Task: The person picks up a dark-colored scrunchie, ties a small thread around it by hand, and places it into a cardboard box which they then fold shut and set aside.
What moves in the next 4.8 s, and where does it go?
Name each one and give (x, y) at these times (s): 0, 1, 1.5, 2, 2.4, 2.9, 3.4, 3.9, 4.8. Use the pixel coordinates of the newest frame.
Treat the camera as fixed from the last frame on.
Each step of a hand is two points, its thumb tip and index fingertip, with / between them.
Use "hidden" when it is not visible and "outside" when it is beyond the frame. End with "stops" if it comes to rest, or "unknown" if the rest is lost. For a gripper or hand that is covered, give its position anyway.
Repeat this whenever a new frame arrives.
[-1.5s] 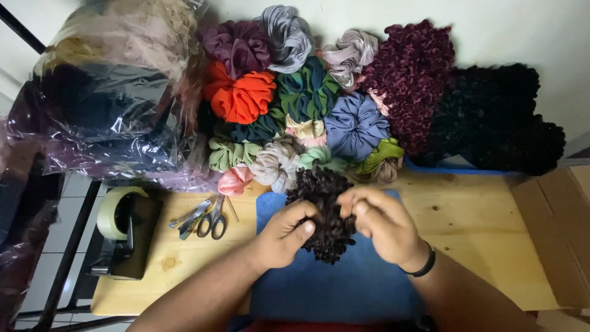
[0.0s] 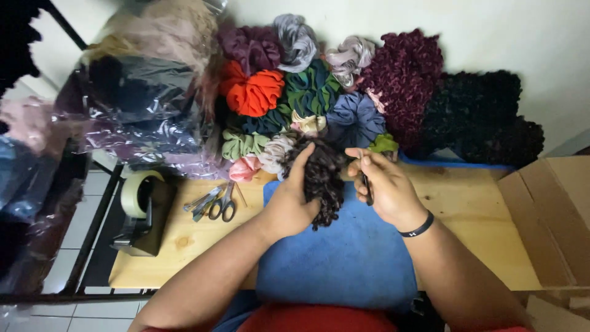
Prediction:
left hand: (313, 202)/(311, 147) (318, 182)/(321, 156) (323, 180)/(318, 175) (323, 181)/(318, 190) (320, 180)/(322, 143) (314, 184)/(321, 147) (323, 187)/(327, 187) (324, 186)/(323, 184) (322, 187)/(322, 189)
right hand: (364, 160)/(351, 153) (332, 173)/(319, 167) (339, 164)/(331, 154) (349, 160)/(338, 152) (334, 171)/(321, 168) (336, 172)/(320, 165) (341, 166)/(334, 158) (393, 193)/(361, 213) (338, 169)/(322, 161)

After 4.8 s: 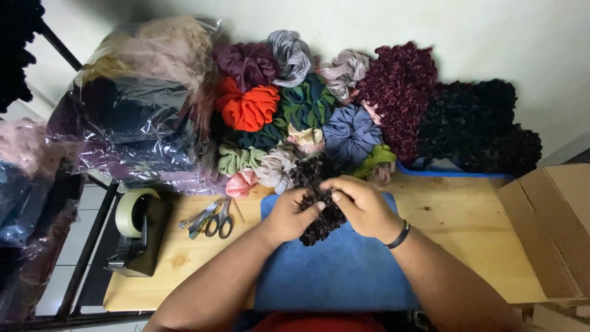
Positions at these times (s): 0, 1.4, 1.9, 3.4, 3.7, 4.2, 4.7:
dark brown ruffled scrunchie: (319, 199) (323, 208) (315, 185) (319, 191) (322, 195) (323, 189) (318, 193)
left hand: (320, 204)/(319, 206) (313, 191)/(320, 184) (318, 196)/(326, 192) (311, 196)/(312, 178) (319, 202)/(317, 191) (309, 191)/(319, 187) (316, 200)/(320, 193)
right hand: (335, 188)/(319, 179) (338, 202)/(325, 198) (327, 222)/(314, 212) (328, 215)/(322, 215) (344, 201)/(330, 203) (329, 221)/(325, 228) (338, 198)/(327, 194)

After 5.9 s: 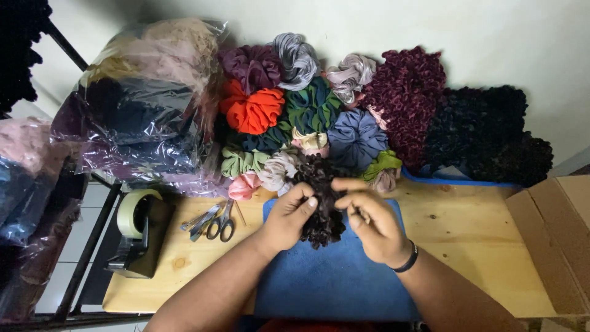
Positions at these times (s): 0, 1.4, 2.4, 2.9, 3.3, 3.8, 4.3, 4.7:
small black thread snips: hidden (363, 198) (347, 220) (345, 225) (343, 230) hidden hidden hidden
left hand: (312, 197)/(313, 204) (323, 208)/(315, 227) (308, 212)/(321, 189) (313, 203)/(321, 216) (297, 198)/(319, 177) (315, 197)/(327, 210) (316, 198)/(320, 225) (312, 212)/(326, 191)
right hand: (353, 215)/(339, 208) (366, 198)/(351, 191) (336, 220)/(327, 217) (351, 207)/(338, 202) (326, 228)/(324, 234) (344, 207)/(333, 200) (354, 211)/(339, 218) (329, 221)/(324, 228)

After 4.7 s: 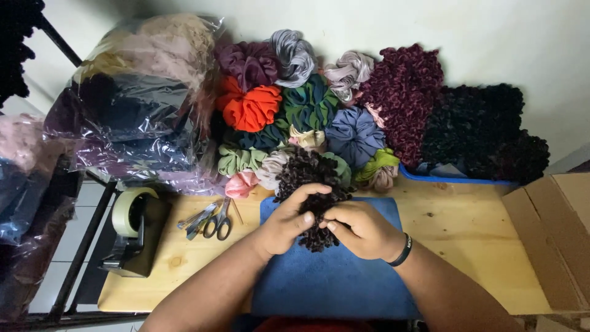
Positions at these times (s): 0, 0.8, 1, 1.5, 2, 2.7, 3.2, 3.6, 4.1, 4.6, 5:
small black thread snips: hidden (344, 229) (365, 199) hidden hidden hidden (347, 223) (343, 225) (339, 229) (342, 225) (345, 221)
left hand: (311, 210)/(326, 189) (317, 198)/(321, 208) (324, 214)/(307, 233) (305, 195)/(309, 208) (312, 215)/(321, 216) (299, 197)/(309, 210) (329, 228)/(312, 236) (321, 217)/(304, 233) (312, 206)/(315, 220) (326, 235)/(321, 240) (311, 205)/(302, 223)
right hand: (329, 220)/(323, 227) (327, 226)/(324, 234) (342, 213)/(333, 212) (334, 226)/(326, 235) (325, 227)/(329, 237) (328, 230)/(327, 238) (332, 221)/(331, 229) (357, 209)/(344, 213) (322, 229)/(321, 237) (331, 221)/(323, 223) (355, 207)/(342, 205)

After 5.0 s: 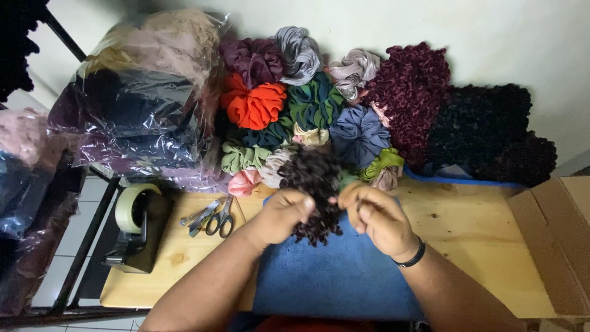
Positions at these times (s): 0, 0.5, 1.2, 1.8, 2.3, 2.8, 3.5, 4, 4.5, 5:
dark brown ruffled scrunchie: (313, 194) (321, 205) (323, 193) (318, 194) (319, 200) (321, 199) (327, 200) stops
small black thread snips: (349, 221) (352, 217) (361, 210) (368, 205) (356, 213) (344, 221) (341, 230) hidden hidden hidden
left hand: (314, 204)/(305, 222) (314, 219)/(328, 217) (327, 212)/(302, 148) (308, 184)/(323, 196) (303, 183)/(304, 156) (326, 224)/(326, 167) (316, 214)/(316, 161) (323, 224)/(317, 169) (326, 208)/(308, 150) (310, 192)/(310, 159)
right hand: (360, 206)/(347, 205) (343, 214)/(333, 219) (364, 197)/(351, 194) (347, 212)/(335, 209) (328, 222)/(323, 231) (334, 219)/(328, 224) (328, 230)/(323, 233) (346, 204)/(334, 197) (359, 205)/(345, 207) (335, 217)/(326, 228)

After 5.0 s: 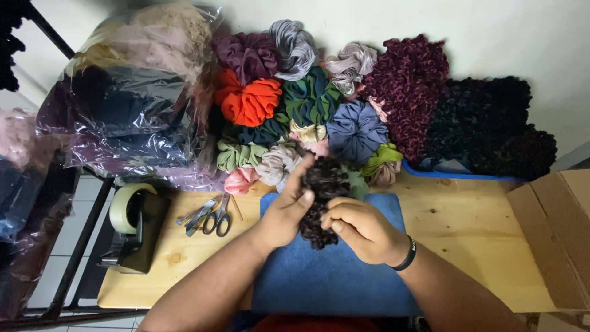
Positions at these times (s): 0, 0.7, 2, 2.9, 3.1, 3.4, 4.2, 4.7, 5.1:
dark brown ruffled scrunchie: (323, 198) (321, 200) (325, 211) (323, 202) (321, 210) (316, 189) (316, 197) (316, 193) (313, 190)
small black thread snips: hidden hidden hidden hidden (342, 223) hidden hidden (340, 236) hidden
left hand: (306, 189)/(306, 155) (325, 219)/(324, 157) (308, 210)/(325, 166) (325, 217)/(315, 160) (312, 191)/(316, 156) (306, 190)/(298, 146) (300, 177)/(306, 156) (303, 184)/(319, 156) (297, 184)/(321, 180)
right hand: (332, 215)/(323, 227) (336, 213)/(323, 213) (342, 204)/(338, 207) (335, 210)/(330, 200) (331, 222)/(324, 221) (335, 216)/(320, 212) (328, 229)/(318, 228) (327, 238)/(324, 240) (324, 226)/(320, 223)

